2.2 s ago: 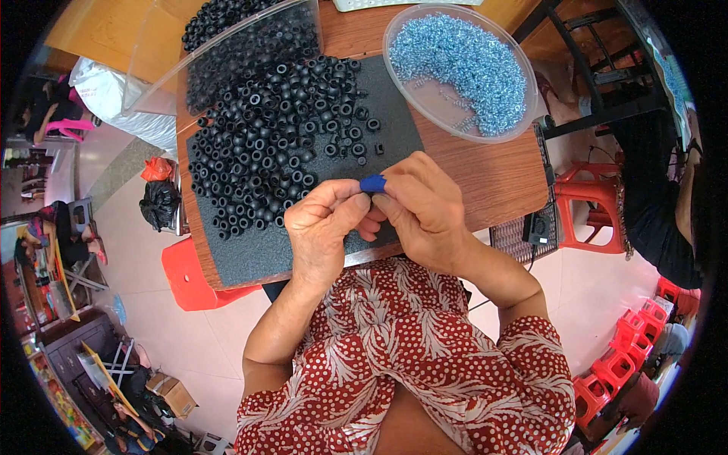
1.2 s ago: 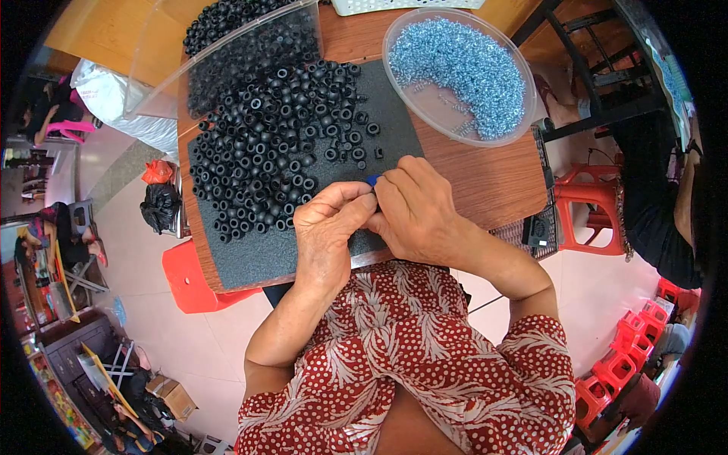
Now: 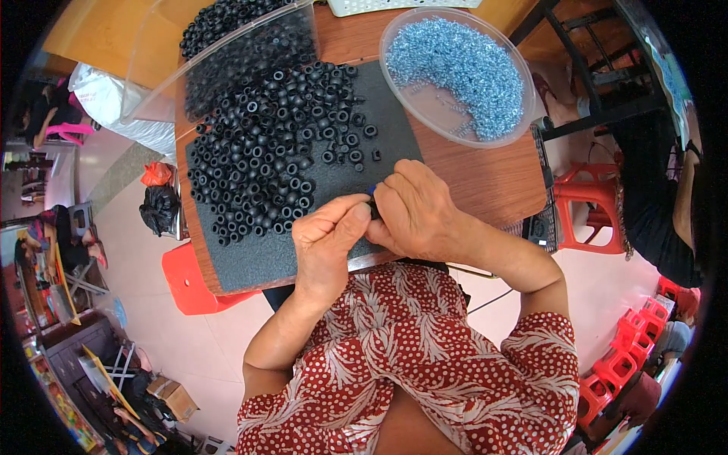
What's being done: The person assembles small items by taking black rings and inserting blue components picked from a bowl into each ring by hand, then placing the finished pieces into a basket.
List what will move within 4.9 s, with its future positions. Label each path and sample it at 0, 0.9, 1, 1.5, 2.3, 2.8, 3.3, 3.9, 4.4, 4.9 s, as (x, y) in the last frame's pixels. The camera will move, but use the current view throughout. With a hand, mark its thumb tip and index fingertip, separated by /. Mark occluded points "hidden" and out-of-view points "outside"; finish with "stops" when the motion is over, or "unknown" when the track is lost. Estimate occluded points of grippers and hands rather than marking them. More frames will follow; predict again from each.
black plastic ring: (373, 209) (376, 209) (377, 209) (377, 211) (378, 214) (413, 87) hidden hidden hidden hidden
black plastic ring: (328, 157) (328, 157) (328, 157) (328, 157) (328, 157) hidden hidden (344, 189) (356, 197) (360, 193)
left hand: (365, 208)/(369, 197) (365, 207)/(373, 198) (361, 208)/(373, 201) (368, 219)/(379, 213) (363, 211)/(378, 206) (322, 181)/(324, 158) (333, 169)/(341, 151) (341, 188)/(348, 172) (354, 195)/(362, 184) (354, 191)/(361, 180)
right hand: (375, 214)/(388, 205) (375, 214)/(397, 209) (377, 215)/(401, 210) (380, 232)/(402, 228) (379, 219)/(402, 217) (396, 98)/(430, 97) outside (447, 110)/(449, 105) (445, 97)/(446, 91) (413, 171)/(424, 156)

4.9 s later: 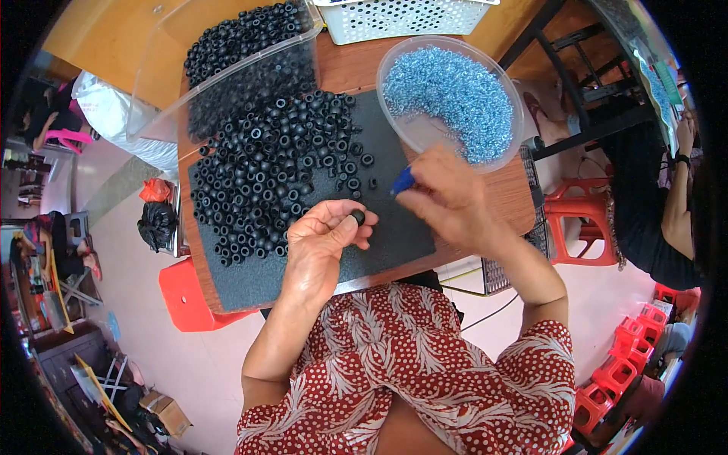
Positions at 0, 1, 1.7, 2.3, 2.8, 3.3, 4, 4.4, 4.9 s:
small black plug: (373, 183) (373, 183) (373, 183) (373, 183) hidden hidden (361, 222) stops
left hand: (352, 215)/(359, 205) (353, 226)/(360, 214) (347, 224)/(355, 212) (348, 224)/(356, 213) (342, 228)/(352, 217) (343, 227)/(352, 217) (349, 227)/(356, 214) stops
right hand: (407, 197)/(416, 183) (374, 234)/(380, 225) (379, 241)/(372, 224) (384, 232)/(381, 217) (383, 185)/(387, 179) (374, 183)/(381, 178) (379, 224)/(380, 213) stops

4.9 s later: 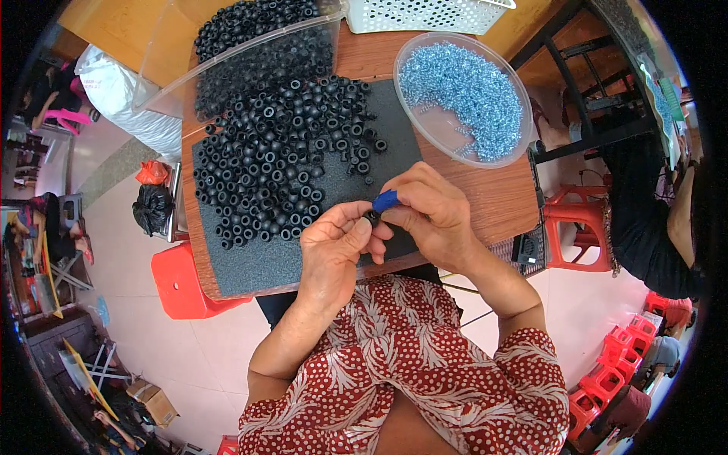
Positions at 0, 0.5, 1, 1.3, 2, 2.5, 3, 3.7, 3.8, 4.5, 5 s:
right hand: (389, 214)/(389, 202) (394, 217)/(390, 204) (388, 221)/(389, 209) (390, 220)/(392, 205) (389, 225)/(388, 211) (393, 224)/(393, 209) (394, 224)/(398, 211) (396, 237)/(394, 217) (395, 235)/(396, 211) (377, 234)/(390, 218) (380, 236)/(404, 229)

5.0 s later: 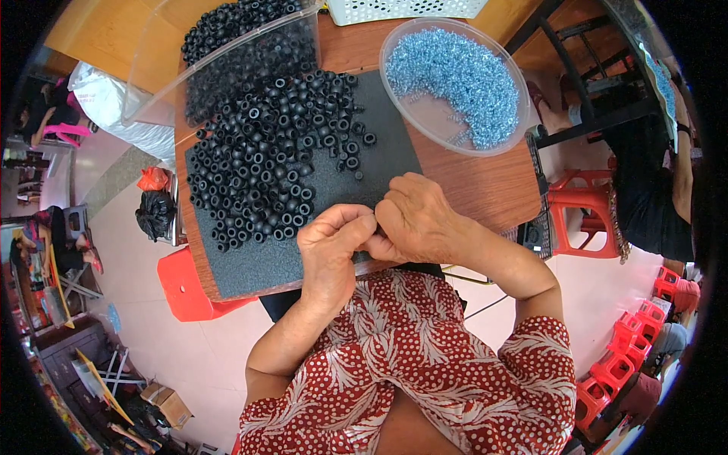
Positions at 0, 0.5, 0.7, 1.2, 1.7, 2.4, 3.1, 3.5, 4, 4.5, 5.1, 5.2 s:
black plastic ring: (351, 163) (351, 163) (351, 163) (351, 163) (351, 163) hidden hidden hidden hidden (350, 206) (345, 207) (344, 206)
left hand: (364, 216)/(370, 212) (361, 222)/(377, 225) (363, 223)/(380, 225) (364, 224)/(377, 224) (354, 192)/(364, 165) (344, 195)/(355, 172) (345, 221)/(358, 196) (347, 228)/(359, 204) (351, 224)/(355, 207) (347, 209)/(350, 188) (339, 206)/(350, 192) (340, 205)/(350, 193)
right hand: (375, 232)/(398, 225) (376, 238)/(402, 229) (376, 240)/(403, 230) (376, 243)/(404, 233) outside/(429, 4) (433, 85)/(449, 84) (432, 106)/(427, 99) (438, 114)/(435, 108) (428, 120)/(434, 115) (386, 208)/(400, 198) (371, 217)/(385, 211) (371, 216)/(385, 210)

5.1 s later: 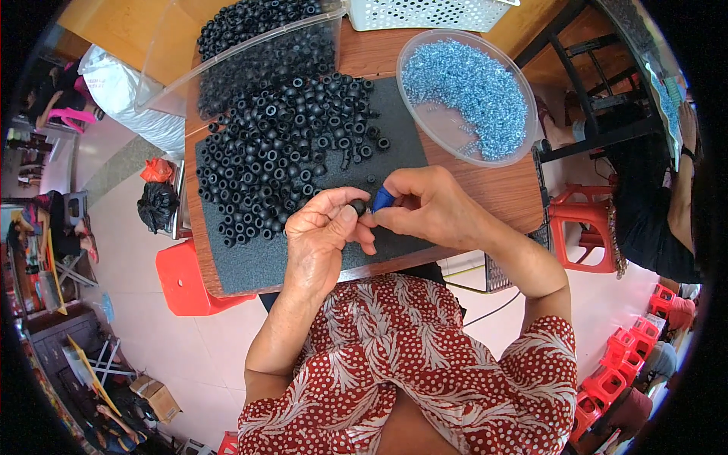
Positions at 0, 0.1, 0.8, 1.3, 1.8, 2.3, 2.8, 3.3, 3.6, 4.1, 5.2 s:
black plastic ring: (357, 207) (357, 207) (360, 210) (359, 212) (366, 214) (355, 223) (340, 210) (355, 211) (360, 212) (360, 214) (359, 217)
small black plug: (371, 179) (371, 179) (371, 179) (371, 179) (371, 179) hidden hidden hidden (371, 208) (368, 210) hidden
left hand: (351, 206)/(362, 194) (352, 206)/(361, 194) (360, 209)/(364, 196) (353, 209)/(366, 199) (366, 215)/(375, 206) (350, 221)/(361, 215) (343, 211)/(348, 200) (348, 210)/(358, 199) (353, 213)/(363, 198) (361, 215)/(364, 199) (367, 221)/(368, 201)
right hand: (382, 219)/(394, 214) (381, 218)/(395, 213) (378, 216)/(395, 213) (376, 206)/(399, 207) (381, 220)/(406, 212) (385, 188)/(380, 175) (382, 207)/(385, 192) (386, 210)/(383, 196) (385, 218)/(389, 204) stops

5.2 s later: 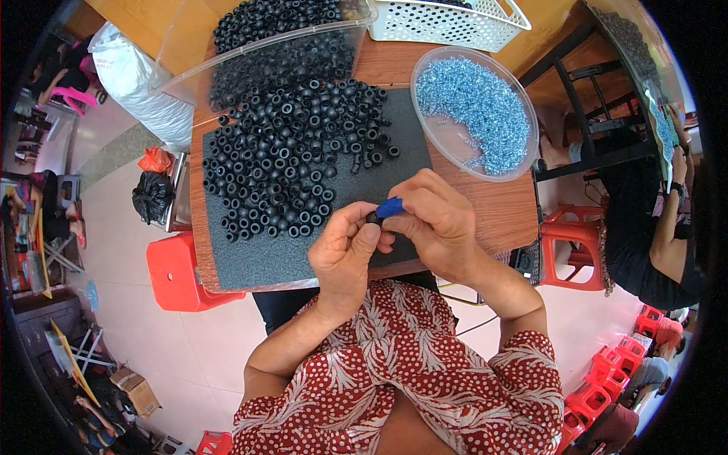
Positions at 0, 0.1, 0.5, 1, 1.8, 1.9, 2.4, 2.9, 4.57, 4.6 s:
black plastic ring: (373, 220) (373, 218) (376, 217) (380, 219) (381, 225) (377, 226) (380, 224) (385, 232) hidden hidden
left hand: (375, 225)/(376, 206) (375, 225)/(377, 206) (375, 220)/(378, 205) (375, 221)/(381, 208) (371, 222)/(378, 217) (368, 220)/(376, 214) (369, 222)/(371, 211) (372, 224)/(380, 219) (404, 176)/(403, 171) (404, 176)/(403, 172)
right hand: (392, 222)/(398, 206) (392, 220)/(397, 205) (394, 217)/(398, 204) (397, 217)/(402, 206) (401, 233)/(403, 213) (396, 232)/(402, 206) (379, 241)/(395, 226) (384, 241)/(408, 232) outside outside

